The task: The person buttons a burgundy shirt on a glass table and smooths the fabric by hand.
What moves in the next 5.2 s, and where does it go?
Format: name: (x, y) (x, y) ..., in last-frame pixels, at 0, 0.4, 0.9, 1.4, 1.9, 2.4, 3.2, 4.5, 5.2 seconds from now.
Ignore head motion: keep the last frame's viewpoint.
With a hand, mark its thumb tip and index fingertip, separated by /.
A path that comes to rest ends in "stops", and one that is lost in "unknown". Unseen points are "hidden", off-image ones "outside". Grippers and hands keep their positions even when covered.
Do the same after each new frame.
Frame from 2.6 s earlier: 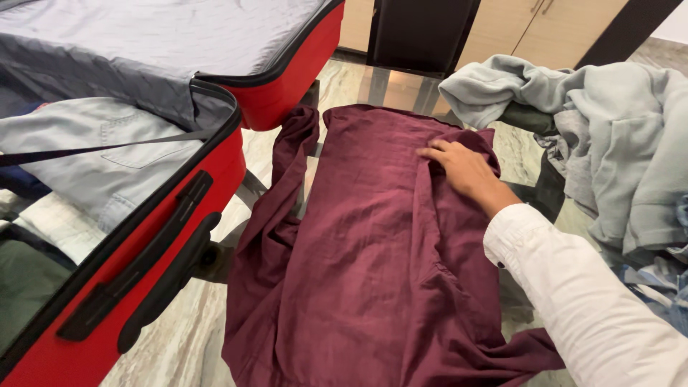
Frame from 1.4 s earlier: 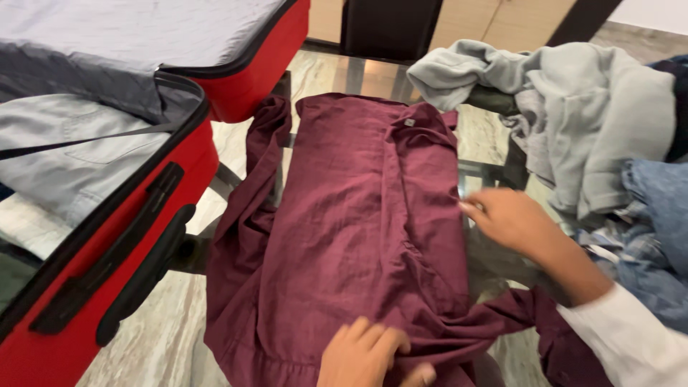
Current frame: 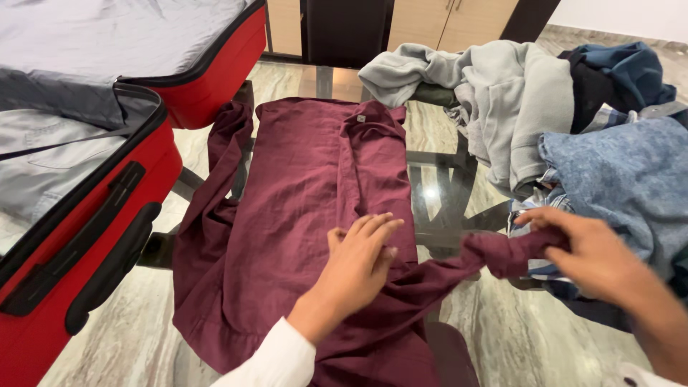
burgundy long-sleeved shirt: (317, 242) (313, 243) (318, 242) (309, 229) (307, 227) (307, 221) (314, 217) (311, 237) (313, 235)
left hand: (392, 259)/(398, 224) (376, 252)/(378, 249) (331, 214)/(333, 221) (322, 216)/(310, 239) (315, 216)/(308, 238) (328, 227)/(296, 249) (372, 319)/(352, 314) (305, 215)/(300, 216) (316, 214)/(314, 226)
right hand: (540, 256)/(522, 225) (607, 200)/(593, 169) (596, 170)/(605, 159) (511, 76)/(509, 63) (538, 56)/(534, 58) (473, 44)/(486, 39) (365, 186)/(374, 183) (369, 290)/(371, 266) (399, 308)/(394, 286)

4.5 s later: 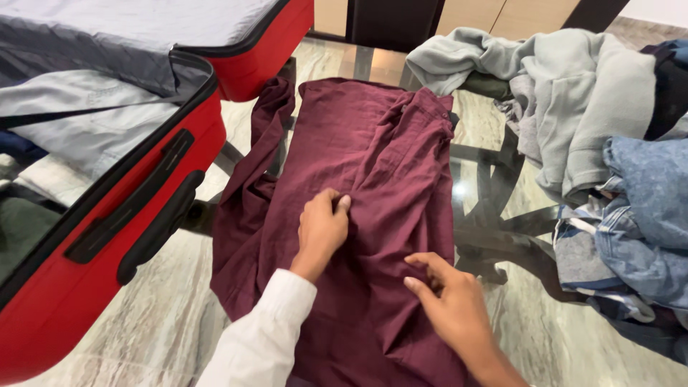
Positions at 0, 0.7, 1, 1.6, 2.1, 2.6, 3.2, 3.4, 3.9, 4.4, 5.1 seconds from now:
burgundy long-sleeved shirt: (351, 220) (355, 218) (354, 221) (354, 214) (363, 205) (362, 195) (360, 193) (360, 194) (360, 193) (357, 190) (355, 215)
left hand: (347, 197)/(340, 197) (359, 197)/(354, 209) (350, 213)/(343, 210) (382, 190)/(381, 181) (382, 181)/(376, 186) (376, 179)/(358, 187) (361, 180)/(356, 196) (361, 182)/(356, 194) (359, 181)/(355, 197) (378, 224)/(367, 210) (412, 245)/(401, 219)
right hand: (407, 281)/(412, 257) (437, 304)/(434, 281) (427, 330)/(425, 293) (440, 154)/(436, 147) (449, 110)/(454, 99) (437, 83)/(448, 80) (433, 106)/(415, 96) (433, 128)/(404, 122) (412, 101)/(403, 102) (400, 189)/(413, 181) (457, 312)/(449, 288)

